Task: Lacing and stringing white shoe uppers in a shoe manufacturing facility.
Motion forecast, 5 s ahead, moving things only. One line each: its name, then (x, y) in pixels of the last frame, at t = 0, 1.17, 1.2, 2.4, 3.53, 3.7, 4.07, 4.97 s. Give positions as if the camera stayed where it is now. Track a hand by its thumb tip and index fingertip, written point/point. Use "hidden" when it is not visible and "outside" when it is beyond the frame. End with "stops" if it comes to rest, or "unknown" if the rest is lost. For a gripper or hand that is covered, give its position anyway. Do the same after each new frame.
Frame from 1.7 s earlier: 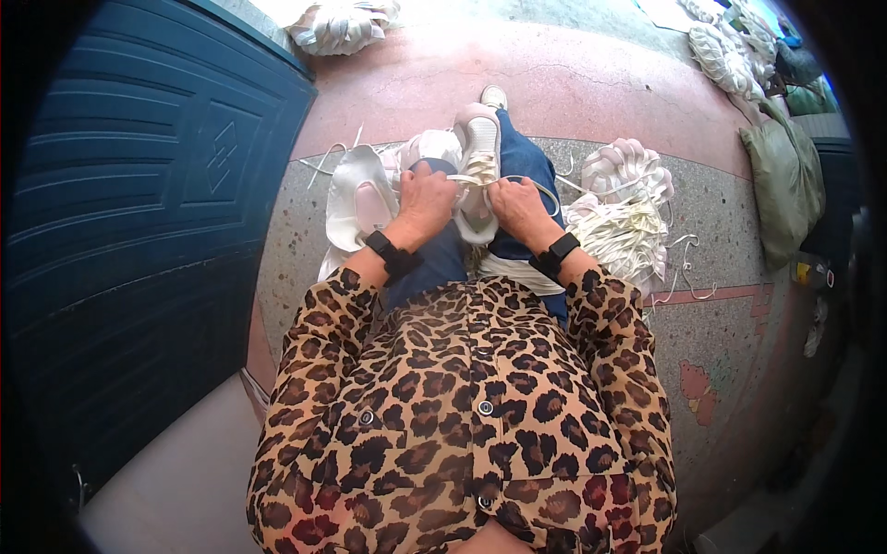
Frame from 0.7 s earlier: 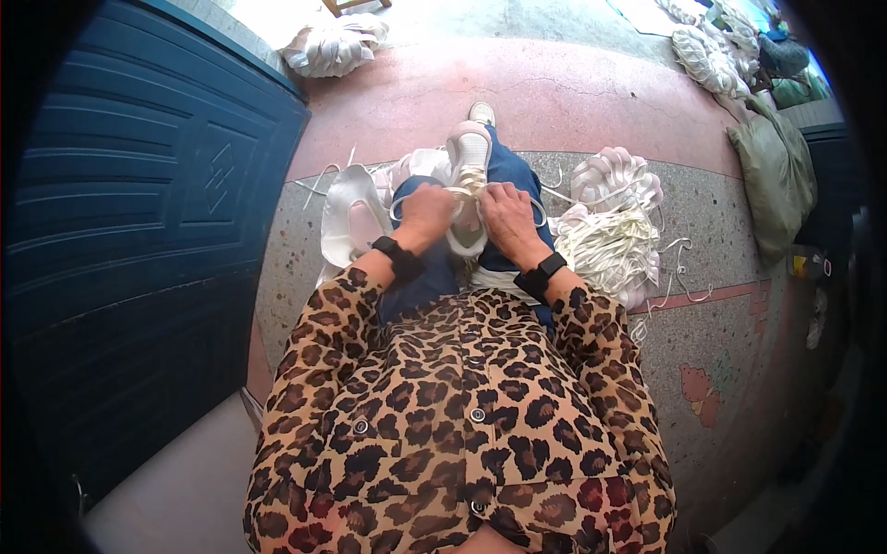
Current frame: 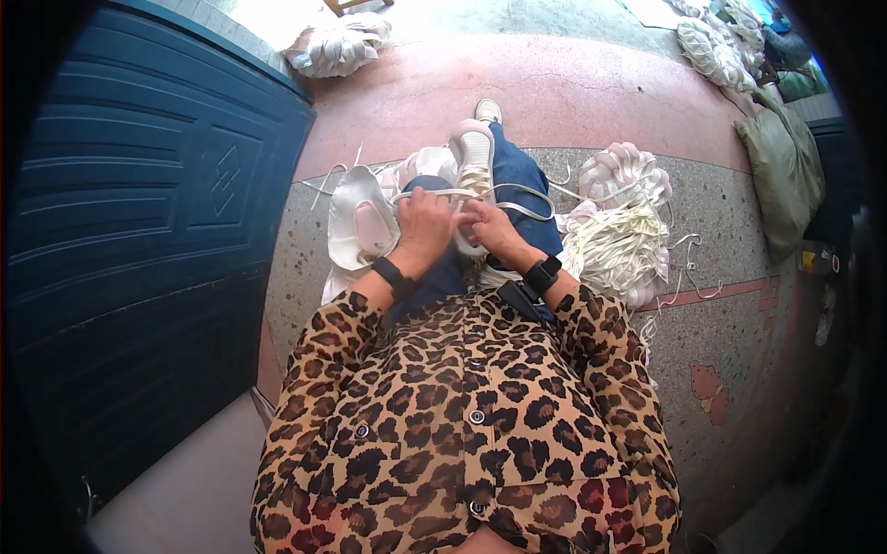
stack of white and pink shoe uppers: hidden hidden hidden hidden (416, 216) (426, 222) (422, 220) (485, 185)
white shoe upper with pink tongue lining: (362, 220) (362, 220) (362, 220) (362, 220) (340, 292) (353, 280) (339, 276) (329, 270)
left hand: (455, 214)/(442, 213) (469, 197)/(468, 197) (471, 192)/(470, 193) (326, 232)/(318, 233) (347, 258)/(353, 263) (376, 258)/(378, 259) (350, 233)/(349, 242) (434, 263)/(433, 224)
right hand: (470, 228)/(458, 211) (485, 205)/(487, 204) (485, 196)/(488, 195) (502, 208)/(498, 197) (402, 209)/(394, 206) (425, 209)/(420, 216) (418, 213)/(409, 218) (514, 162)/(494, 159)

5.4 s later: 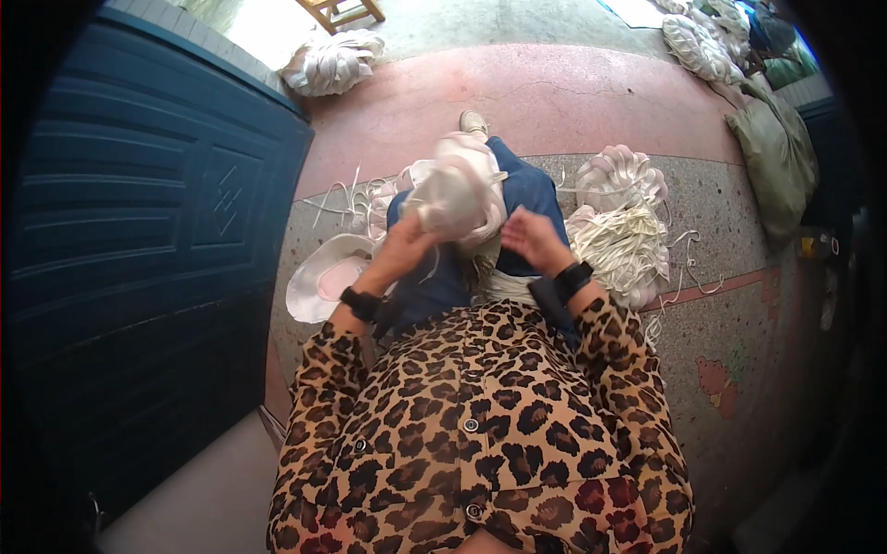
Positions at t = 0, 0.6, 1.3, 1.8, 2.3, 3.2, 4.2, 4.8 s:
stack of white and pink shoe uppers: (462, 191) (475, 202) (462, 203) (466, 204) (469, 203) stops
left hand: (439, 237)/(440, 216) (460, 250)/(459, 232) (459, 267)/(463, 261) (447, 232)/(438, 229) (457, 232)/(453, 238) (227, 267)/(231, 260) (425, 175)/(436, 174) (187, 203)/(201, 193)
right hand: (514, 203)/(501, 211) (515, 207)/(491, 201) (499, 230)/(498, 218) (501, 230)/(499, 214) (492, 239)/(482, 223) (704, 229)/(695, 227) (684, 242)/(679, 235) (686, 196)/(678, 186)

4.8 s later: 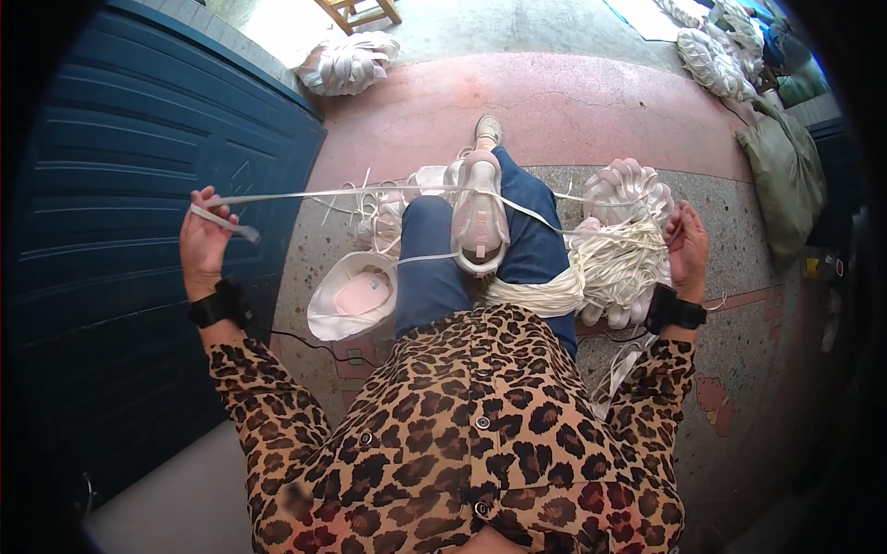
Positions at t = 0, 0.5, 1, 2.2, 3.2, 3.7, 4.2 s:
white flat shoelace: (477, 191) (485, 193) (480, 194) (481, 198) (487, 217) (476, 198) (481, 192)
left hand: (196, 199)/(210, 189) (179, 227)/(182, 224) (464, 199)/(466, 208) (478, 204)/(472, 202) (475, 241)/(470, 237) (474, 214)/(468, 214) (476, 210)/(469, 208)
right hand: (687, 212)/(681, 203) (792, 252)/(792, 240) (505, 212)/(502, 208) (493, 212)/(501, 206) (498, 237)/(497, 217) (482, 216)/(488, 199) (502, 226)/(503, 207)

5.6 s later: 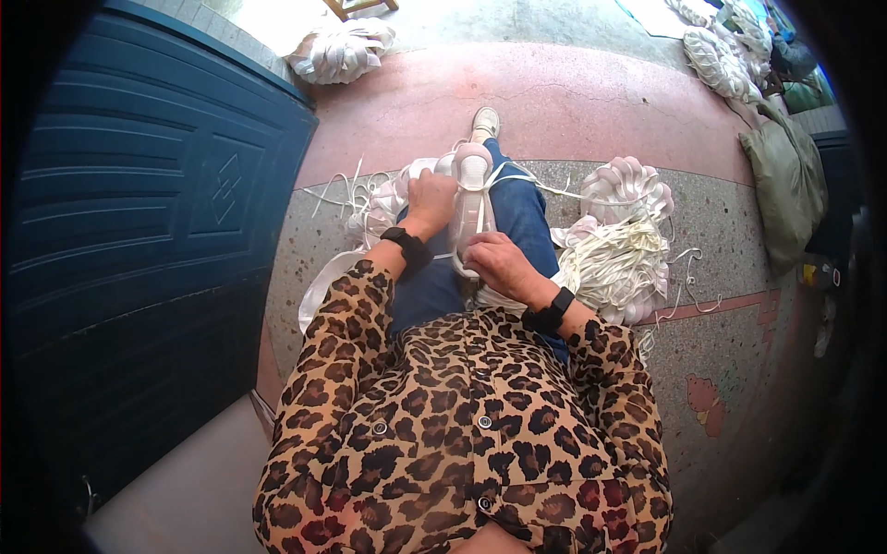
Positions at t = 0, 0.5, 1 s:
left hand: (452, 192)/(451, 193) (467, 206)/(453, 196) (452, 204)/(447, 198)
right hand: (471, 267)/(471, 262) (483, 207)/(483, 209) (459, 201)/(467, 203)

